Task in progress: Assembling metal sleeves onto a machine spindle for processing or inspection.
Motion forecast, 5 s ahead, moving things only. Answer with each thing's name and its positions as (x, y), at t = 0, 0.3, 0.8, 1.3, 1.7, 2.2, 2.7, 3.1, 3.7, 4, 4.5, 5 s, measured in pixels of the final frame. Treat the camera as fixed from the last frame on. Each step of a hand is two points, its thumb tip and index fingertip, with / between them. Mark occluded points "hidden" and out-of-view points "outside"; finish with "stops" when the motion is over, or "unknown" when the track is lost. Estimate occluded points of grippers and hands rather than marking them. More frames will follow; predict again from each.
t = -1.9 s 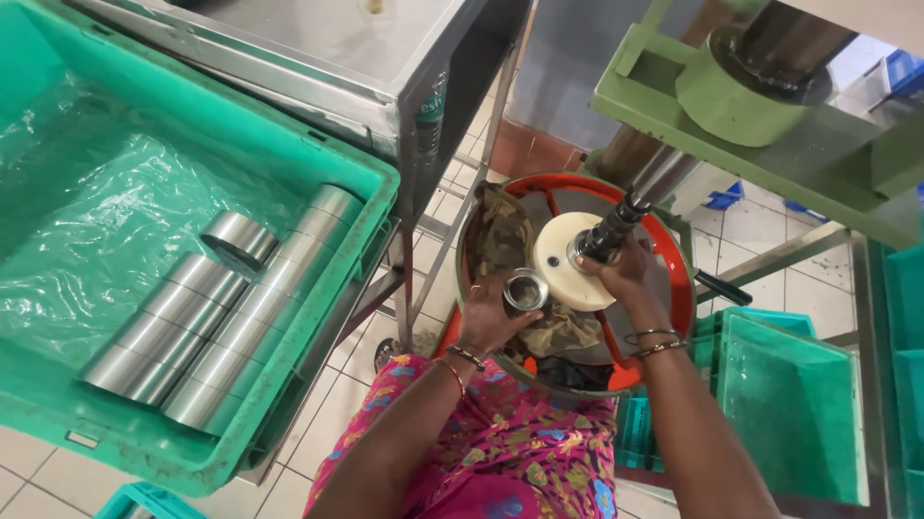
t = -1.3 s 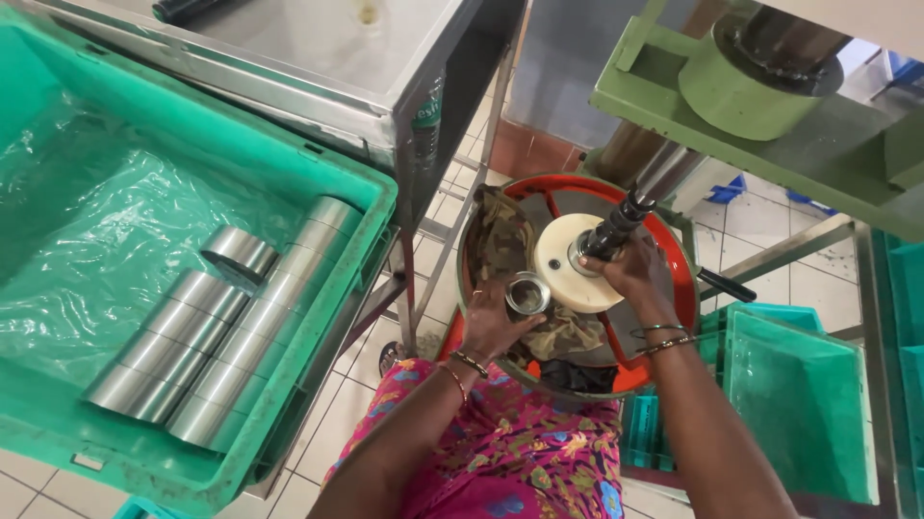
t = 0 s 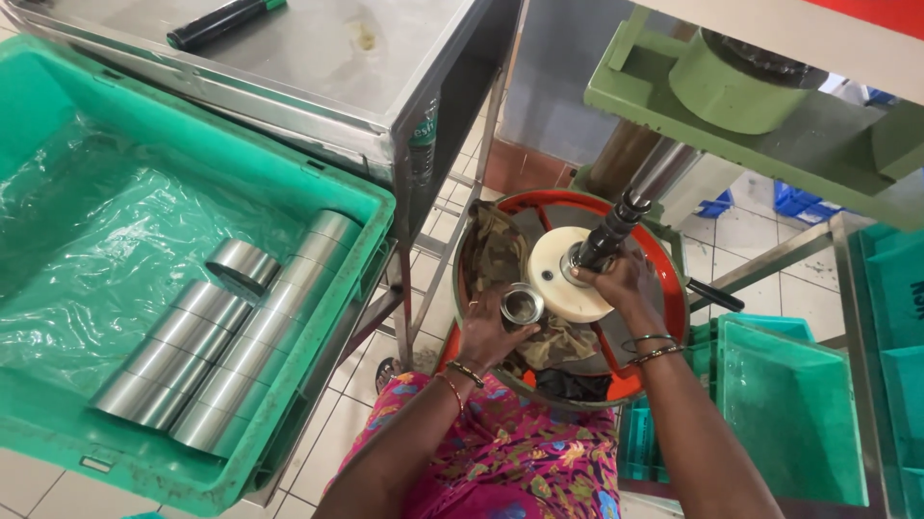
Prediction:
shiny steel sleeve: (579, 264) (578, 265) (579, 266) (581, 268) (583, 272) (657, 295) outside outside (898, 300) (894, 300) hidden hidden
shiny steel sleeve: (521, 306) (521, 306) (521, 306) (521, 305) (527, 282) (568, 272) (563, 261) (551, 256) (557, 251) (566, 248) (568, 267) (595, 281)
left hand: (538, 328)/(511, 287) (538, 329)/(510, 286) (538, 328)/(511, 286) (537, 326)/(509, 280) (542, 305)/(512, 254) (573, 294)/(556, 239) (572, 288)/(566, 234) (564, 273)/(549, 225) (566, 269)/(550, 217) (579, 272)/(567, 225) (573, 291)/(554, 234) outside/(622, 516)
right hand: (571, 278)/(601, 244) (571, 277)/(599, 249) (570, 276)/(596, 249) (566, 286)/(599, 247) (573, 287)/(606, 249) (647, 306)/(684, 283) outside outside (908, 271)/(876, 285) (906, 276)/(896, 291) (866, 346)/(880, 339) (597, 300)/(623, 262)

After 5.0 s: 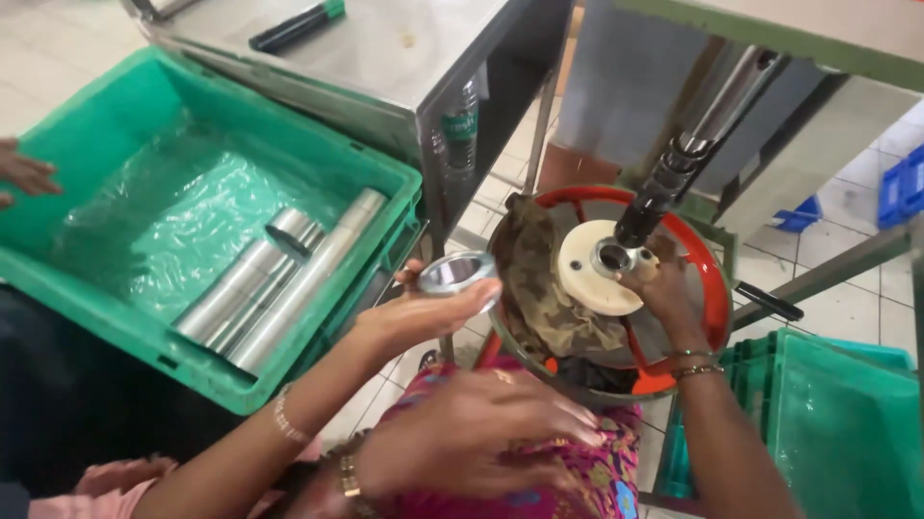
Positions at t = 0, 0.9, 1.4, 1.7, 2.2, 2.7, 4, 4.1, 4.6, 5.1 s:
left hand: (567, 471)/(581, 425) (578, 436)/(580, 399) (551, 378)/(550, 339) (555, 331)/(536, 276) (558, 326)/(534, 278) (559, 326)/(536, 281) stops
right hand: (616, 277)/(643, 238) (597, 281)/(627, 240) (597, 281)/(628, 246) (597, 283)/(629, 240) (596, 282)/(626, 241) (596, 282)/(628, 243) stops

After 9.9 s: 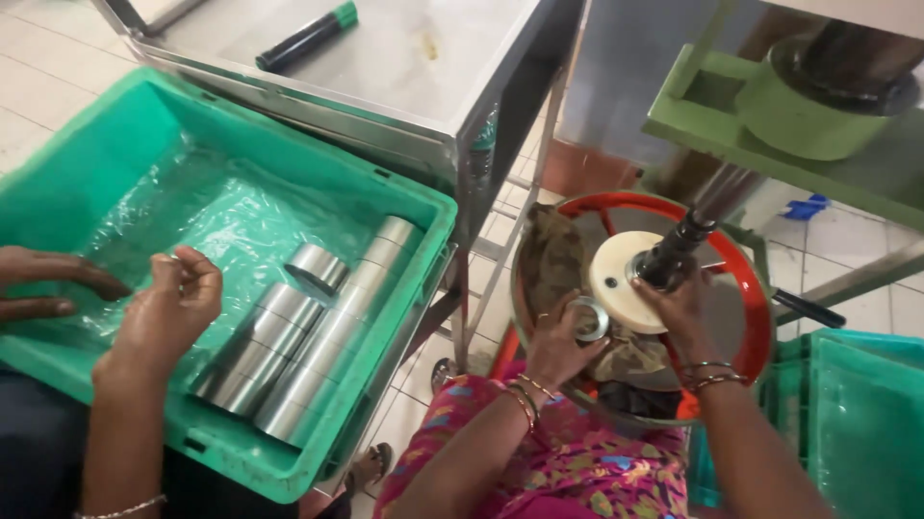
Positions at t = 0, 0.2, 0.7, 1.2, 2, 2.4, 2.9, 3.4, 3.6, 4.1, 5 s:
shiny steel sleeve: (647, 272) (648, 272) (646, 271) (644, 271) (648, 276) (648, 275) (648, 273) (647, 274) (649, 272) (650, 274) (710, 323)
shiny steel sleeve: (586, 319) (587, 317) (583, 317) (583, 319) (585, 322) (585, 321) (580, 318) (575, 301) (579, 288) (593, 279) (635, 281)
left hand: (605, 341)/(583, 300) (605, 341)/(585, 305) (601, 339)/(583, 303) (602, 339)/(583, 303) (599, 351)/(567, 296) (604, 350)/(567, 291) (601, 341)/(566, 287) (597, 321)/(556, 272) (601, 308)/(562, 258) (613, 301)/(580, 248) (642, 302)/(630, 248)
right hand: (631, 281)/(663, 255) (630, 280)/(665, 254) (630, 283)/(668, 256) (628, 282)/(667, 252) (637, 286)/(665, 253) (636, 286)/(662, 252) (635, 284)/(661, 254) (633, 286)/(661, 255) (633, 283)/(663, 253) (629, 291)/(663, 255) (719, 329)/(735, 312)

